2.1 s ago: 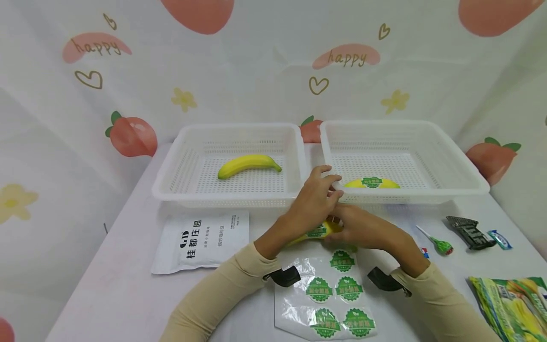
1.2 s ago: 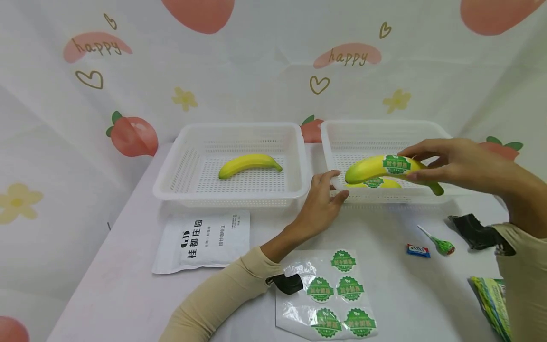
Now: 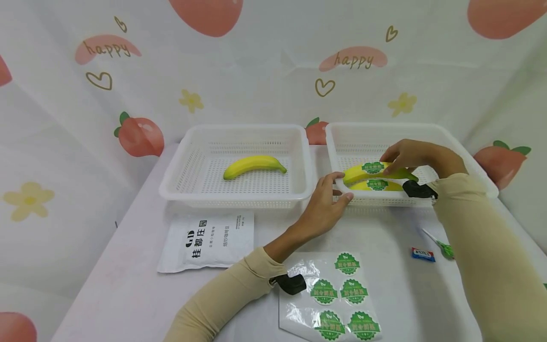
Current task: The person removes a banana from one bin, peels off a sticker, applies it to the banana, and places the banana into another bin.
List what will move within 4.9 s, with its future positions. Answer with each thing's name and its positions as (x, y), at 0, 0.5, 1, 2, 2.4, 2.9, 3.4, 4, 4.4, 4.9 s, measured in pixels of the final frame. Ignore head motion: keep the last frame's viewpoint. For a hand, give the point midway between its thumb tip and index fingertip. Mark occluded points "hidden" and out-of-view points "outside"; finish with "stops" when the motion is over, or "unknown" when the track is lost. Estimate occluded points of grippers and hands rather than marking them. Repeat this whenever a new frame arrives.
left hand: (348, 184) (348, 184) (349, 185) (342, 201) (291, 207) (254, 197) stops
right hand: (382, 169) (382, 169) (370, 168) (359, 195) (359, 195) (359, 196) (339, 178) (276, 156) (257, 150) (255, 152)

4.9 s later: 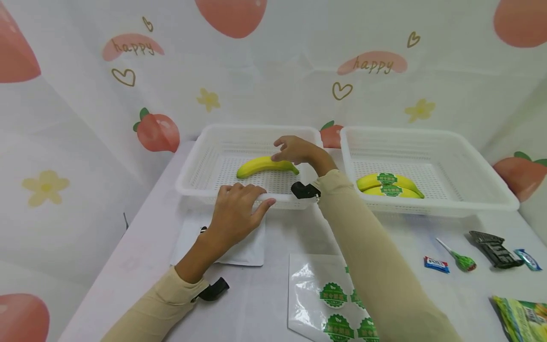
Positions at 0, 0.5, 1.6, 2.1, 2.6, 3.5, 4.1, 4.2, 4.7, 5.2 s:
yellow banana: (267, 164) (262, 169) (262, 160) (285, 161) (323, 211) (334, 227) stops
round green sticker: (348, 269) (348, 269) (348, 269) (348, 269) (348, 269) (348, 269) (348, 269) (348, 269) (348, 269) (360, 257)
left hand: (266, 199) (267, 199) (267, 199) (267, 200) (268, 199) (289, 213) (327, 265) (325, 265) (321, 265) (327, 261)
right hand: (270, 152) (273, 162) (272, 164) (301, 169) (339, 216) (346, 231) (346, 229) (347, 229) (354, 233) (358, 253)

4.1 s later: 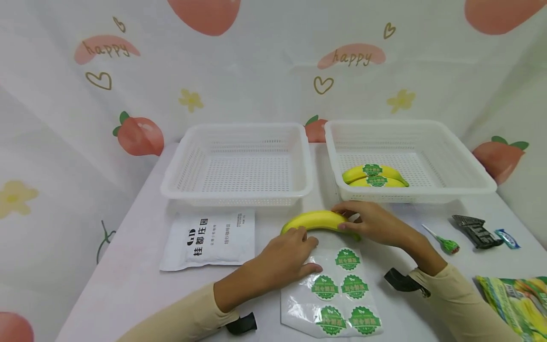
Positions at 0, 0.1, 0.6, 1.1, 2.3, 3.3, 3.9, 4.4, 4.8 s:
round green sticker: (347, 258) (347, 258) (347, 258) (344, 250) (343, 244) (326, 231) (319, 217) stops
left hand: (316, 260) (313, 260) (309, 260) (315, 255) (315, 256) (316, 236) (311, 219) (310, 220) (308, 226)
right hand: (333, 223) (334, 223) (341, 226) (344, 246) (350, 248) (334, 229) (324, 218) (324, 218) (317, 219)

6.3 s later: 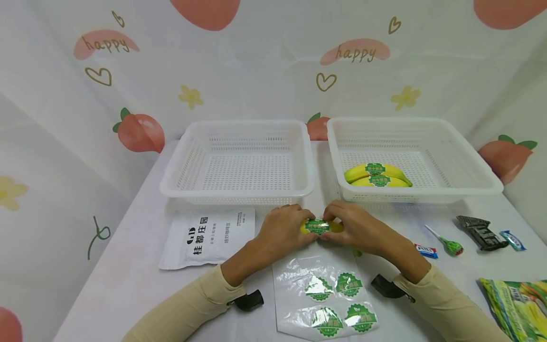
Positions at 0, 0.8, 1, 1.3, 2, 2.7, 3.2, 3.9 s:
yellow banana: (320, 226) (318, 226) (319, 226) (319, 226) (327, 228) (357, 225) (409, 158) (380, 149)
round green sticker: (317, 226) (316, 226) (316, 226) (316, 226) (338, 224) (361, 223) (413, 155) (378, 145)
left hand: (314, 229) (313, 228) (314, 229) (319, 224) (352, 183) stops
right hand: (321, 234) (319, 230) (319, 232) (319, 230) (319, 224) (369, 225) (422, 158) (386, 146)

